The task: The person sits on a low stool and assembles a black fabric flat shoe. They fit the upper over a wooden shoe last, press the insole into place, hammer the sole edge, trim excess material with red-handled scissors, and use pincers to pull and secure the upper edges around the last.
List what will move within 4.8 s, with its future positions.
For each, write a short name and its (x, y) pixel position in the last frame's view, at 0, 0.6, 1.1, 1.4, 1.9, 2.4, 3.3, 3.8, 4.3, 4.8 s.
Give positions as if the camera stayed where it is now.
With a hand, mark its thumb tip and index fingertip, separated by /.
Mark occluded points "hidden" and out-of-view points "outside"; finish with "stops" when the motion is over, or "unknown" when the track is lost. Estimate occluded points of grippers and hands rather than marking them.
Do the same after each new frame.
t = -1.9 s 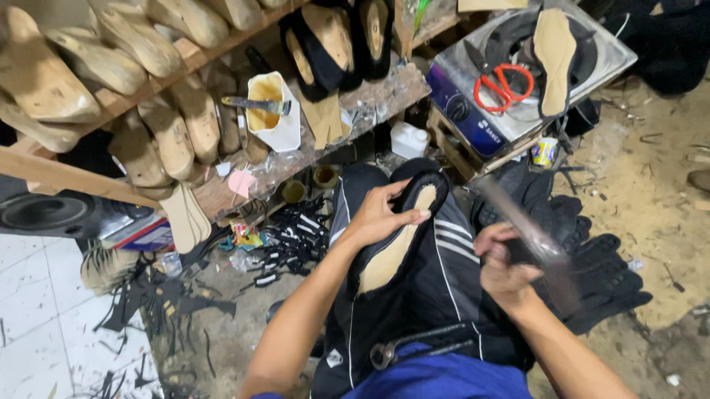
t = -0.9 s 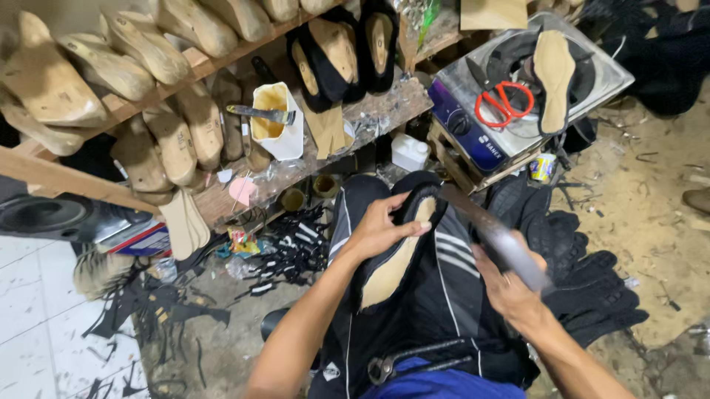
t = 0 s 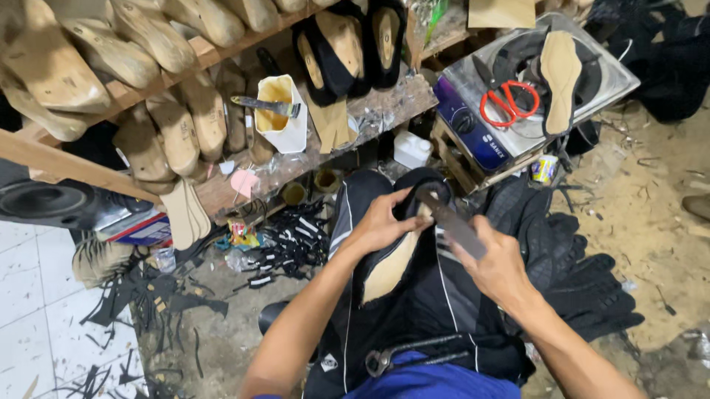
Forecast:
black fabric shoe on a wooden last: (397, 246) (390, 194) (392, 196) (392, 199) (396, 202) (390, 223) (425, 191) (419, 195) (411, 193) (413, 191)
metal cobbler's hammer with black handle: (453, 224) (544, 220) (524, 273) (519, 333) (515, 280) (515, 219) (575, 201) (557, 213) (467, 213) (499, 200)
left hand: (428, 222)/(420, 189) (406, 204)/(377, 141) (414, 221)/(395, 170) (426, 227)/(374, 150) (421, 239)/(374, 160) (417, 256)/(369, 180) (432, 229)/(431, 158) (432, 222)/(432, 166) stops
right hand: (451, 241)/(464, 230) (508, 246)/(512, 251) (491, 275)/(520, 253) (512, 330)/(512, 294) (486, 292)/(499, 259) (487, 264)/(493, 241) (529, 228)/(531, 240) (515, 210)/(513, 220) (460, 234)/(468, 223) (482, 222)/(484, 233)

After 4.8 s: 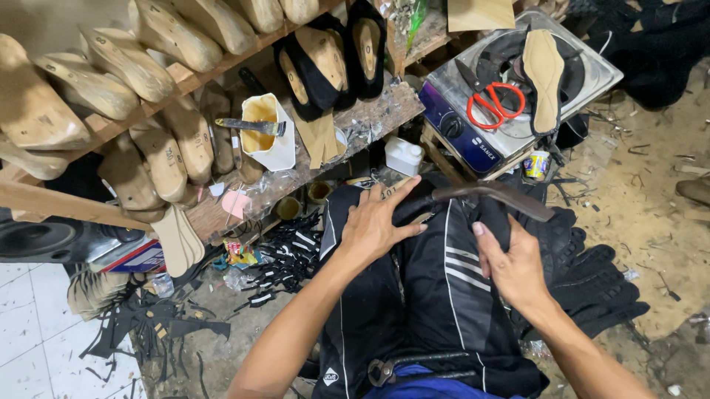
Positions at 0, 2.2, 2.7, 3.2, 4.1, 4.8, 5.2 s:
black fabric shoe on a wooden last: (406, 202) (373, 258) (385, 256) (388, 249) (405, 266) (388, 232) (378, 235)
metal cobbler's hammer with black handle: (494, 203) (458, 379) stops
left hand: (425, 233)/(418, 176) (389, 281)/(362, 223) (345, 275)/(355, 208) (352, 224)/(372, 226) (340, 204)/(363, 177) (331, 218)/(339, 202) (349, 242)/(334, 201)

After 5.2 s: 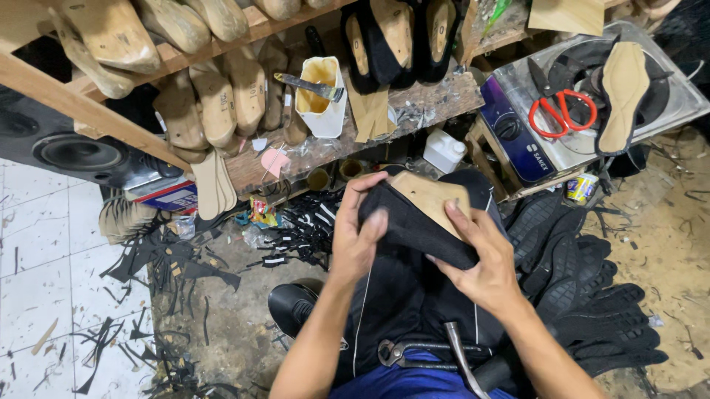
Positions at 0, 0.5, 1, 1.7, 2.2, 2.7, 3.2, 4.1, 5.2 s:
black fabric shoe on a wooden last: (423, 217) (412, 233) (409, 235) (389, 214) (363, 174) (399, 180) (424, 222) (421, 224) (417, 224)
left hand: (396, 216)/(387, 174) (431, 249)/(412, 184) (393, 253)/(362, 220) (350, 183)/(368, 166) (362, 157)/(356, 144) (412, 191)/(400, 164) (428, 206)/(430, 192) (374, 129)/(360, 119) (355, 127)/(353, 120)
right hand: (433, 260)/(445, 204) (413, 300)/(440, 207) (408, 289)/(442, 246) (459, 276)/(428, 262) (400, 376)/(410, 361) (419, 308)/(424, 307) (485, 252)/(480, 248) (485, 231)/(497, 204) (408, 106)/(400, 93)

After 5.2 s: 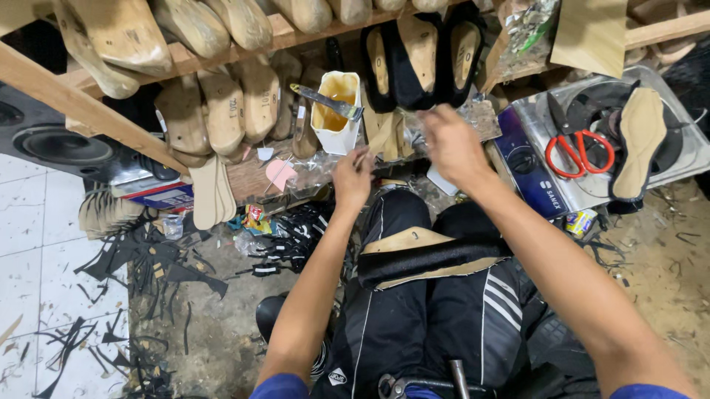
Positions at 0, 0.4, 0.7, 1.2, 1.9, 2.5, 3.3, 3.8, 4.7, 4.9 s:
black fabric shoe on a wooden last: (430, 257) (436, 253) (447, 222) (441, 221) (450, 244) (461, 246) (413, 303) (408, 334) (398, 337) (398, 337)
tan cardboard strip: (402, 124) (472, 165) (483, 190) (449, 220) (468, 138) (401, 127) stops
left hand: (372, 149)/(370, 141) (402, 271)/(386, 239) (399, 208)/(393, 194) (379, 200)/(396, 196) (440, 276)/(450, 229) (432, 275)/(440, 219) (365, 243)/(403, 230) (385, 264)/(380, 254) (316, 218)/(300, 208) (321, 226)/(309, 212)
right hand: (431, 134)/(424, 120) (524, 178)/(530, 158) (533, 208)/(539, 193) (500, 228)/(504, 216) (496, 151)/(503, 140) (480, 120)/(484, 92) (411, 384)/(438, 309) outside/(420, 325) (465, 310)/(471, 278) (459, 311)/(460, 284)

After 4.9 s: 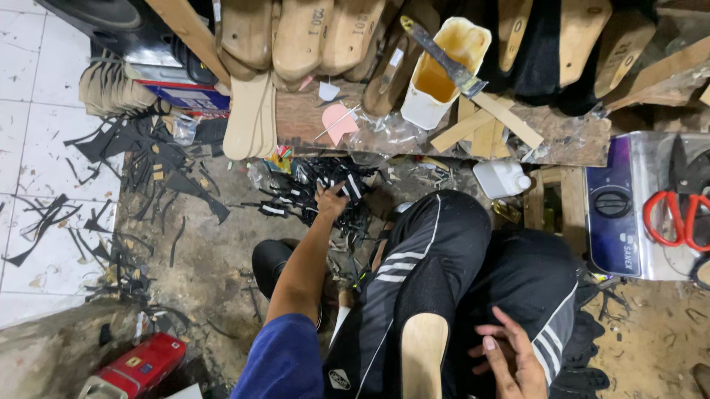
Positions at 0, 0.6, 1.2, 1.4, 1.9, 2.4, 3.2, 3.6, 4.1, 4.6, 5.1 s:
black decorative strap with buckle: (333, 188) (336, 198) (487, 301) (491, 308) (498, 324) (489, 333) (492, 334) (499, 335) (488, 342) (489, 340) (498, 352)
left hand: (357, 192)/(346, 171) (349, 197)/(339, 173) (437, 302)/(452, 279) (440, 305)/(447, 292) (461, 315)/(469, 311) (463, 303)/(468, 309) (467, 304)/(467, 313) (470, 308)/(468, 316) (474, 315)/(468, 321) (472, 315)/(463, 319) (477, 323)/(477, 337)
right hand: (490, 342)/(497, 312) (498, 330)/(493, 307) (520, 295)/(509, 287) (537, 307)/(524, 298) (533, 328)/(526, 309) (521, 343)/(515, 332) (515, 354)/(509, 339) (522, 355)/(520, 342) (501, 362)/(497, 332) (517, 351)/(503, 339) (531, 348)/(514, 344)

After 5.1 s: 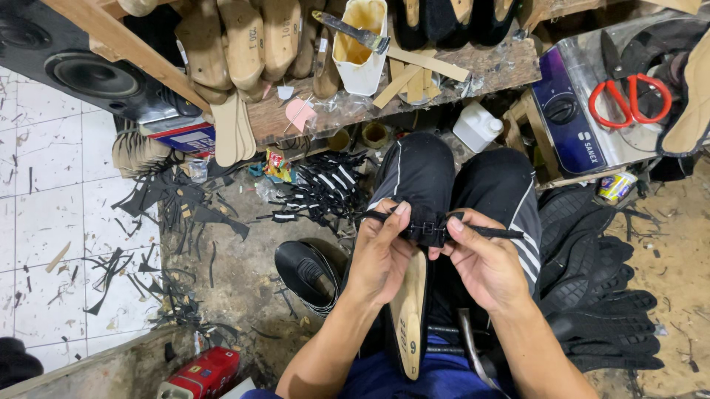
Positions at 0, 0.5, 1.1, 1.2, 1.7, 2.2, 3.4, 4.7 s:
black decorative strap with buckle: (428, 231) (430, 231) (406, 228) (403, 231) (404, 234) (406, 236) (427, 248) (436, 249)
left hand: (401, 208)/(403, 220) (405, 214)/(409, 224) (383, 218)/(385, 223) (382, 219)/(382, 224) (374, 232)/(373, 229) (372, 234)/(373, 237) (388, 238)/(390, 240) (396, 238)/(398, 238)
right hand: (458, 223)/(446, 225) (460, 222)/(448, 225) (431, 223)/(426, 226) (424, 225)/(423, 230) (434, 229)/(435, 234) (437, 235)/(441, 244) (465, 247)/(471, 252) (475, 247)/(480, 254)

